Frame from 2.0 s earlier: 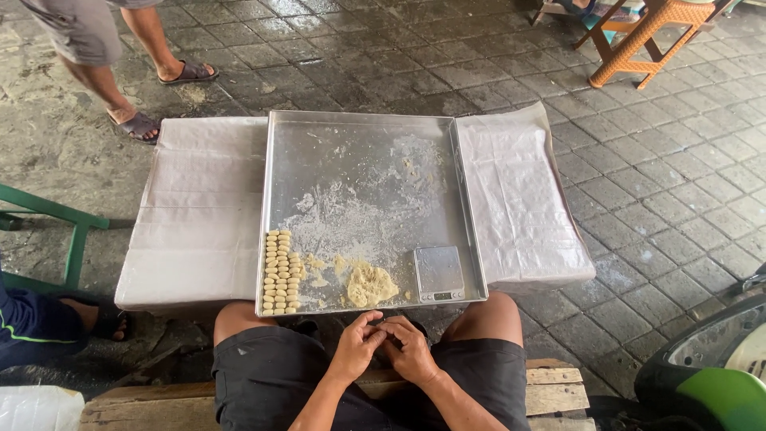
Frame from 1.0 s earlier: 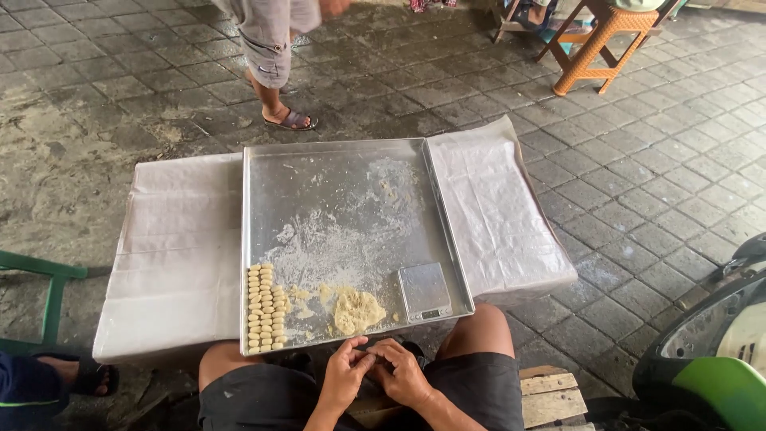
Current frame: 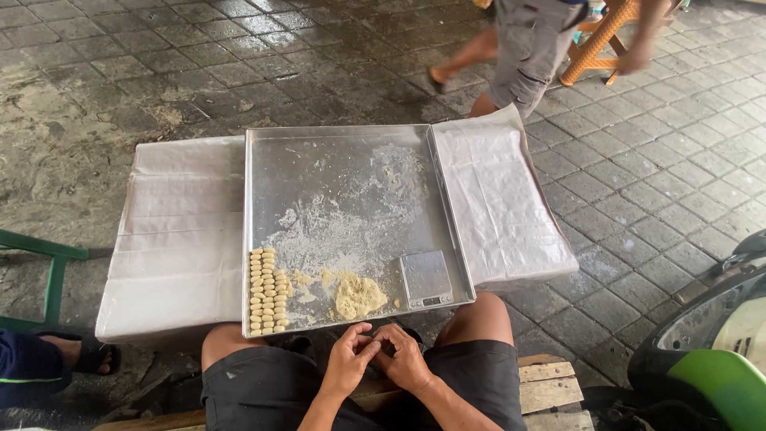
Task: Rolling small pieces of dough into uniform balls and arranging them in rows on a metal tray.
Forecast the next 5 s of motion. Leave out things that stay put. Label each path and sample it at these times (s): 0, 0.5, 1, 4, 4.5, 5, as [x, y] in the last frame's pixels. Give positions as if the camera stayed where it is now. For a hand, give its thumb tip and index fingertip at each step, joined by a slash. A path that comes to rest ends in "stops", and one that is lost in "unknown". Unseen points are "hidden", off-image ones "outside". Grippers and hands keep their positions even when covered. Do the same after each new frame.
left hand: [379, 342]/[374, 327] [399, 358]/[394, 344] [398, 351]/[396, 341] [380, 379]/[375, 313] [375, 352]/[376, 307] [350, 345]/[371, 308]
right hand: [370, 346]/[374, 344] [395, 308]/[389, 300] [401, 302]/[385, 295] [402, 359]/[391, 302] [409, 331]/[402, 283] [400, 320]/[399, 279]

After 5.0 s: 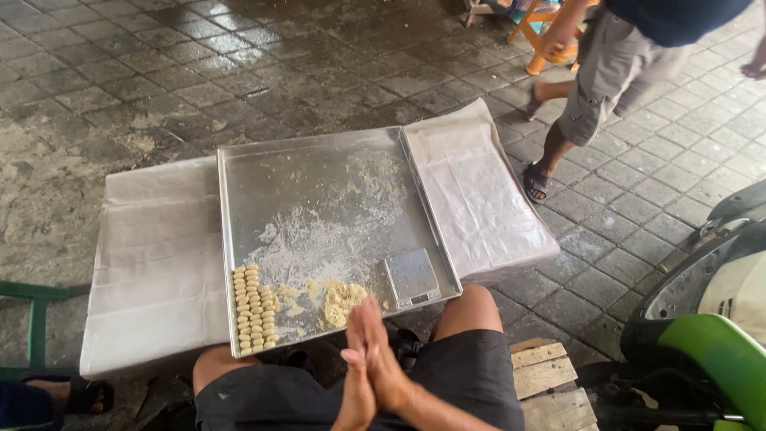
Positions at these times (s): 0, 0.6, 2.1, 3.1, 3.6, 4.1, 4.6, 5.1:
small dough piece: hidden hidden hidden hidden hidden [370, 362] [370, 358] [376, 348]
left hand: [337, 352]/[355, 312] [343, 342]/[368, 315] [374, 360]/[363, 340] [373, 358]/[364, 337] [369, 356]/[361, 338] [370, 357]/[373, 357] [367, 352]/[374, 357] [365, 348]/[370, 344]
right hand: [382, 321]/[379, 280] [369, 324]/[377, 283] [368, 366]/[362, 355] [369, 362]/[364, 352] [369, 366]/[364, 351] [371, 362]/[369, 355] [371, 359]/[367, 350] [375, 348]/[375, 347]

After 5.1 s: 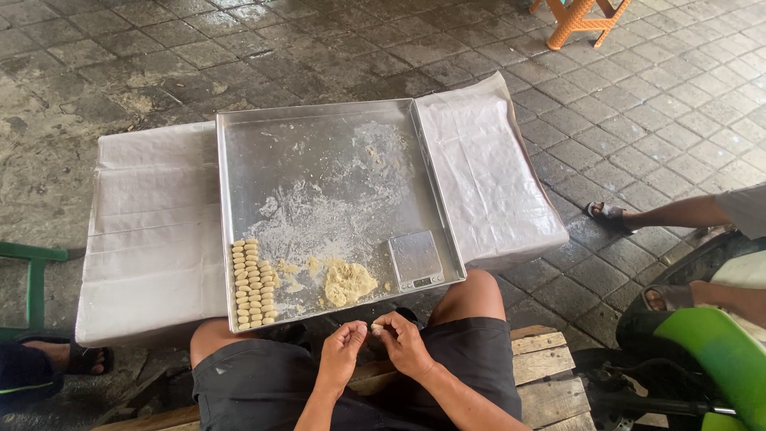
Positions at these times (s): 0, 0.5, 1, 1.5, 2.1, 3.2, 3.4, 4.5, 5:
small dough piece: [377, 329] [373, 332] [361, 328] hidden hidden hidden hidden hidden hidden
left hand: [366, 328]/[370, 325] [371, 332]/[376, 329] [360, 328]/[361, 318] [306, 301]/[312, 294] [291, 294]/[296, 295] [359, 276]/[350, 272] [363, 278]/[351, 276] [353, 272]/[355, 274] [347, 271]/[346, 267]

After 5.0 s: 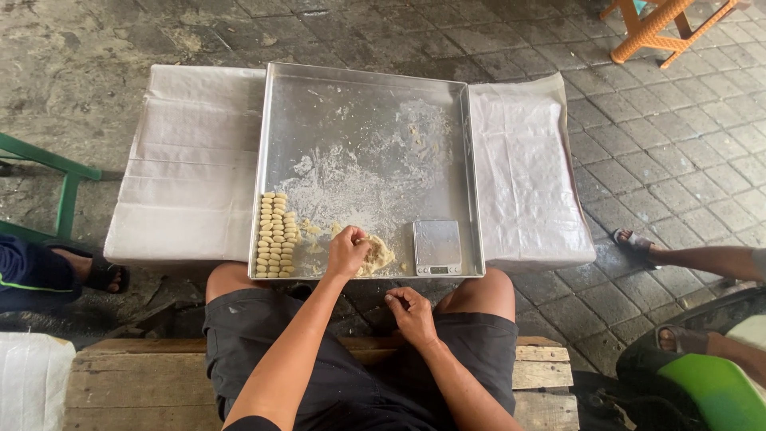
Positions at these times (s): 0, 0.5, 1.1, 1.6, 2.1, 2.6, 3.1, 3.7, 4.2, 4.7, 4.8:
small dough piece: [363, 241] [361, 240] [373, 269] [384, 297] [376, 300] [429, 264] [445, 257] [446, 268] hidden hidden hidden
left hand: [364, 244]/[364, 240] [370, 244]/[370, 240] [370, 266]/[374, 264] [381, 300]/[388, 288] [380, 292]/[373, 294] [363, 268]/[364, 278] [352, 262]/[359, 277] [357, 267]/[363, 281] [378, 298]/[387, 305] [374, 297]/[384, 316] [370, 294]/[381, 312]
right hand: [388, 297]/[387, 294] [389, 296]/[388, 294] [395, 297]/[391, 287] [388, 303]/[385, 298] [375, 300]/[374, 294] [418, 261]/[417, 255] [426, 277]/[424, 268] [436, 265]/[435, 264] [380, 303]/[378, 299] stops

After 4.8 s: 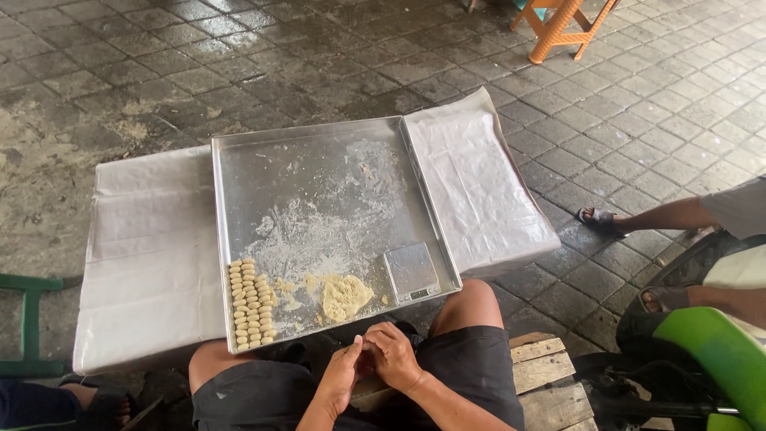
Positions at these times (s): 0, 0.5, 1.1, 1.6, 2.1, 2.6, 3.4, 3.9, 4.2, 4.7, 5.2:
left hand: [360, 336]/[375, 351] [353, 337]/[371, 343] [360, 340]/[370, 353] [353, 339]/[367, 350] [362, 326]/[368, 336] [360, 309]/[367, 318] [354, 317]/[366, 321] [351, 315]/[366, 307] [350, 325]/[368, 324] [354, 310]/[366, 318] [347, 315]/[367, 318]
right hand: [367, 340]/[363, 339] [359, 345]/[353, 340] [360, 348]/[357, 342] [358, 351]/[352, 340] [366, 332]/[357, 314] [368, 304]/[368, 298] [370, 319]/[358, 297] [357, 315]/[351, 307] [358, 327]/[345, 317] [355, 306]/[347, 304] [336, 313]/[338, 307]

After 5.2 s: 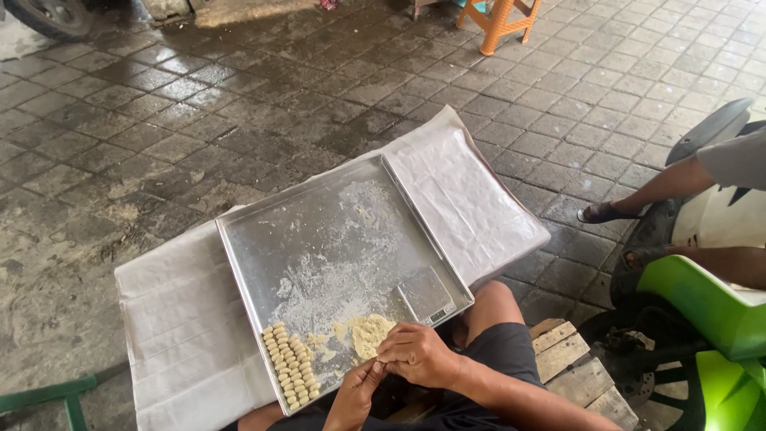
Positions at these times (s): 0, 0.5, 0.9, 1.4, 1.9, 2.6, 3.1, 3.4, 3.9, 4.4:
left hand: [383, 360]/[400, 357] [384, 351]/[397, 348] [402, 353]/[412, 351] [404, 356]/[412, 349] [399, 356]/[407, 347] [392, 352]/[406, 352] [392, 352]/[408, 356] [400, 353]/[413, 354] stops
right hand: [376, 366]/[376, 360] [391, 354]/[380, 349] [401, 357]/[402, 352] stops

